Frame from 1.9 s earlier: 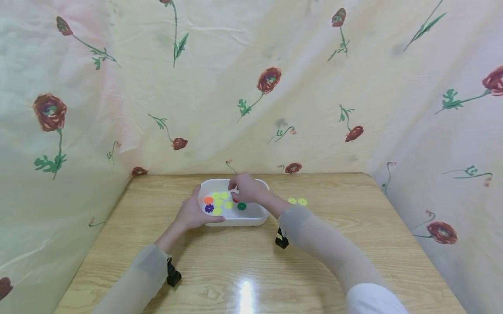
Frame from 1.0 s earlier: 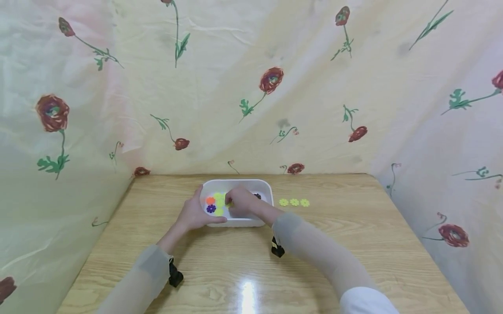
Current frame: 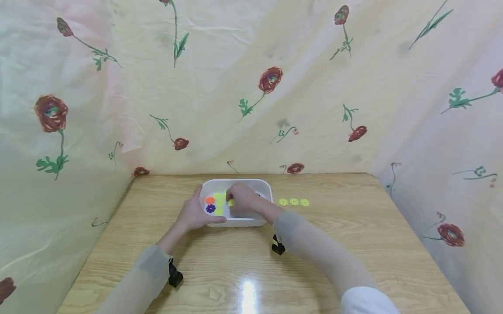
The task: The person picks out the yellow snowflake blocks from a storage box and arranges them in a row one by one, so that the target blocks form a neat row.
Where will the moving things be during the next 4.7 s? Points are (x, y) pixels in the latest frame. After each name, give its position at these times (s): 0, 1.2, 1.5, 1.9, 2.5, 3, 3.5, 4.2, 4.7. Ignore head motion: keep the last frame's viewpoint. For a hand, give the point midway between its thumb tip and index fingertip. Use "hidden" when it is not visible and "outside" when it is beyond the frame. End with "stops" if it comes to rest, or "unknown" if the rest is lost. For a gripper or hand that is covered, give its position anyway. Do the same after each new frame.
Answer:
yellow snowflake block: (231, 202) (266, 183) (274, 183) (284, 182) (297, 183) (307, 185) (314, 191) (313, 199) (313, 200)
right hand: (238, 205) (270, 185) (279, 183) (291, 183) (303, 183) (312, 186) (319, 191) (320, 200) (319, 201)

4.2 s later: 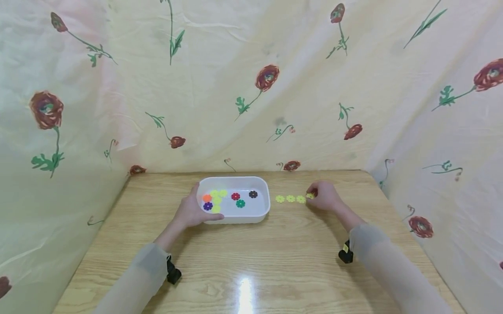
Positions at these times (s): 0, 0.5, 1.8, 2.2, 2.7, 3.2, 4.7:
right hand: (316, 196) (315, 198) (301, 178) (283, 174) (264, 174) (247, 178) (229, 197)

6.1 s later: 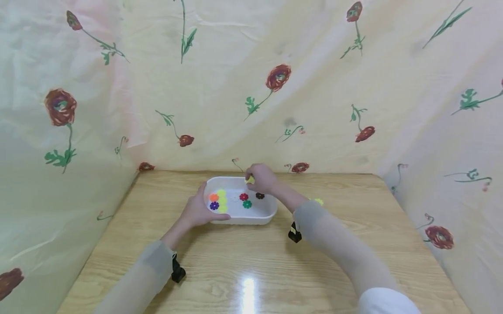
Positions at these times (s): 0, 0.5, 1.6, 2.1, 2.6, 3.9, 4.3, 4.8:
yellow snowflake block: (250, 181) (264, 176) (294, 175) (306, 178) (315, 183) (330, 193) (331, 197) (330, 201)
right hand: (255, 183) (269, 178) (301, 177) (312, 180) (320, 184) (336, 195) (337, 198) (337, 201)

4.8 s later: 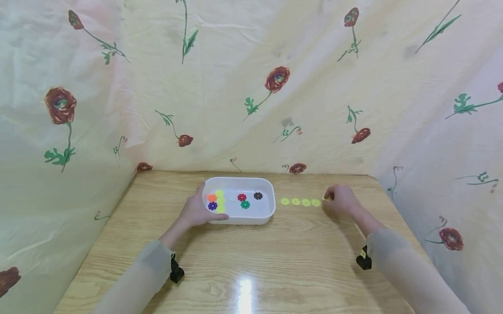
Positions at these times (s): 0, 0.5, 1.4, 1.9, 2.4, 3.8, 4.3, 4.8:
right hand: (333, 201) (332, 203) (332, 205) (328, 191) (312, 179) (266, 173) (253, 179) (245, 186)

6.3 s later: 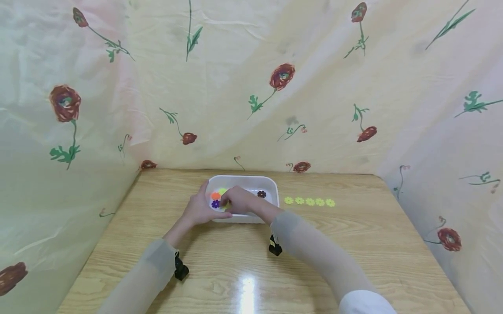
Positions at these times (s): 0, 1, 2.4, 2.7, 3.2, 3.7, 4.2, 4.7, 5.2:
yellow snowflake block: (226, 206) (229, 201) (277, 178) (287, 177) (299, 178) (311, 180) (321, 184) (331, 188) (336, 194)
right hand: (230, 210) (235, 205) (281, 179) (291, 178) (304, 178) (316, 180) (326, 184) (335, 189) (341, 195)

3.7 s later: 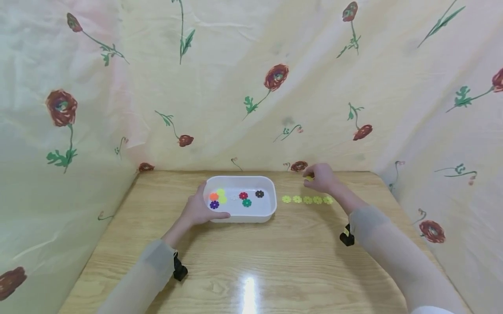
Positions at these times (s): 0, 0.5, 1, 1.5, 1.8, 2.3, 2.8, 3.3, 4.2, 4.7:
yellow snowflake block: (308, 179) (318, 183) (327, 187) (333, 193) (336, 197) (337, 200) stops
right hand: (313, 179) (323, 183) (332, 188) (338, 194) (342, 197) (343, 201) (343, 202) (333, 189) (283, 174) (264, 177)

